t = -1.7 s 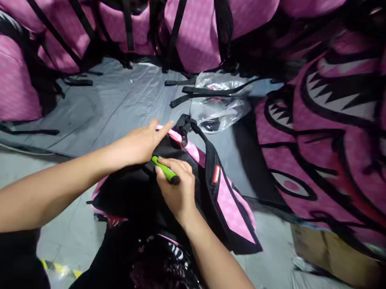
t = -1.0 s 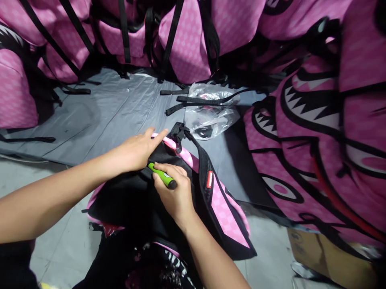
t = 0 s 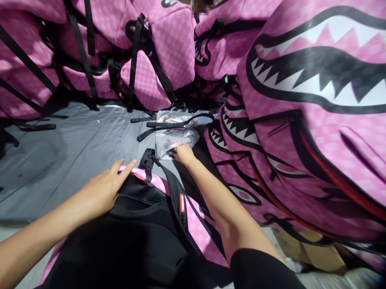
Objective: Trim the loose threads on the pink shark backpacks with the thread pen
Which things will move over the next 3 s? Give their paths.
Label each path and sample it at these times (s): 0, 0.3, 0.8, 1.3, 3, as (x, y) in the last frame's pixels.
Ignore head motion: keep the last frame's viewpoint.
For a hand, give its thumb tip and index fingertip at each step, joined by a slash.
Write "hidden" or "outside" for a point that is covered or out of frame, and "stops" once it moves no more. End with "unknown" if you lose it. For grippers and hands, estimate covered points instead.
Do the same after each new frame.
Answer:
green thread pen: (152, 207) (159, 202) (169, 194) (128, 201) hidden
pink shark backpack: (139, 233) (140, 233) (143, 241) (146, 240) hidden
left hand: (112, 189)/(133, 163) (113, 188)/(133, 162) (116, 190)/(134, 159) (105, 214)/(96, 185) unknown
right hand: (172, 154)/(175, 154) (175, 159)/(173, 160) (158, 192)/(153, 189) (136, 202)/(129, 206) unknown

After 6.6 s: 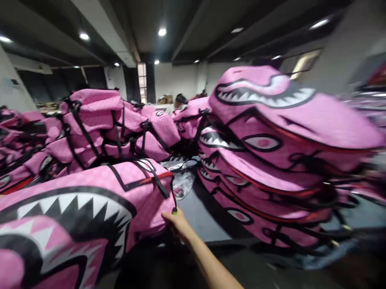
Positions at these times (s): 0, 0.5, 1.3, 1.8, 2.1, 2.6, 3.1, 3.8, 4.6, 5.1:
green thread pen: (174, 211) (176, 222) (181, 250) (191, 227) (192, 237) (199, 206) (193, 208) (193, 205) (194, 201) (193, 207)
pink shark backpack: (84, 221) (114, 225) (153, 231) (155, 236) (156, 239) (155, 229) (152, 222) (148, 223) (150, 216) (149, 219)

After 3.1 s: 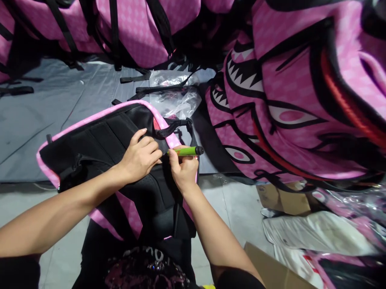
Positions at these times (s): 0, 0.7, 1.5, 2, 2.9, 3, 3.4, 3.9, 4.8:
green thread pen: (186, 151) (186, 146) (189, 141) (186, 149) (148, 203) (157, 193) (151, 210) (154, 196) (150, 183)
pink shark backpack: (124, 167) (120, 167) (123, 159) (121, 162) (130, 227) (135, 218) (144, 208) (145, 205) (138, 201)
left hand: (162, 157)/(156, 156) (163, 156)/(156, 155) (164, 152)/(157, 152) (160, 158)/(153, 156) (119, 179)/(116, 181) (122, 165)/(127, 160) (131, 157)/(142, 145) (134, 178)/(157, 142) (127, 165)/(142, 140)
right hand: (172, 149)/(172, 153) (172, 145)/(171, 153) (174, 140)/(176, 152) (170, 145)/(172, 157) (142, 185)/(135, 177) (144, 181)/(138, 174) (137, 203)/(134, 188) (143, 194)/(139, 182) (140, 185)/(135, 178)

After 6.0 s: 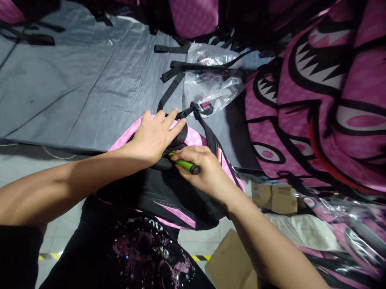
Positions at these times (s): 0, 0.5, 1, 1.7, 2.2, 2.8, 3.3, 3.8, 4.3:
green thread pen: (185, 164) (180, 162) (178, 162) (183, 164) (187, 165) (190, 164) (176, 168) (170, 176) (173, 171)
pink shark backpack: (169, 181) (167, 178) (168, 177) (170, 178) (170, 178) (171, 178) (176, 183) (181, 188) (184, 187)
left hand: (163, 140)/(182, 121) (164, 139)/(182, 120) (164, 139)/(182, 121) (163, 142)/(183, 120) (163, 142)/(182, 121) (165, 139)/(182, 121) (150, 157)/(175, 116) (143, 150)/(174, 118) (141, 148)/(174, 121)
right hand: (179, 165)/(172, 162) (177, 164)/(172, 161) (172, 159)/(172, 161) (174, 160)/(172, 159) (176, 162)/(172, 159) (177, 164)/(173, 159) (170, 169)/(167, 165) (163, 176)/(161, 173) (164, 171)/(162, 167)

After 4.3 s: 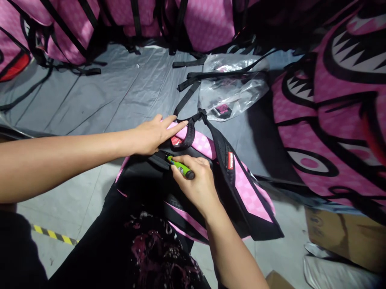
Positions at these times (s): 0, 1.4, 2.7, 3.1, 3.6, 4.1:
green thread pen: (180, 167) (166, 160) (165, 159) (165, 161) (164, 160) (185, 163)
pink shark backpack: (193, 186) (187, 180) (185, 178) (184, 178) (184, 178) (178, 179)
left hand: (155, 147)/(185, 123) (151, 142)/(175, 118) stops
right hand: (172, 166)/(171, 163) (160, 159)/(157, 155) (159, 160)/(157, 154) (159, 159)/(158, 154) (160, 160)/(158, 155) (174, 162)/(172, 157)

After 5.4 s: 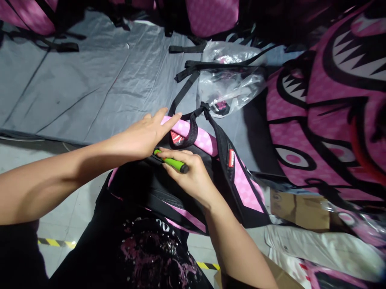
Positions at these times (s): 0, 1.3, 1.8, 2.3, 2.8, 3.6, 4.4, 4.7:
green thread pen: (172, 162) (204, 165) (238, 113) (230, 97) (240, 93) (228, 148) (178, 160) (180, 161)
pink shark backpack: (184, 178) (185, 182) (180, 182) (178, 180) (177, 181) (173, 195) (178, 187) (176, 182)
small black and pink tag: hidden hidden hidden hidden hidden (191, 143) (161, 158) hidden
left hand: (153, 142)/(179, 115) (184, 141)/(201, 124) (177, 148)/(196, 121) (178, 150)/(196, 122) (179, 149)/(197, 122) (155, 155)/(156, 119) (142, 164)/(147, 158) (143, 164)/(147, 155)
right hand: (169, 164)/(160, 156) (195, 165)/(187, 159) (240, 119)/(235, 108) (225, 103)/(227, 102) (243, 97)/(239, 98) (208, 147)/(205, 148) (182, 162)/(173, 164) (190, 162)/(177, 159)

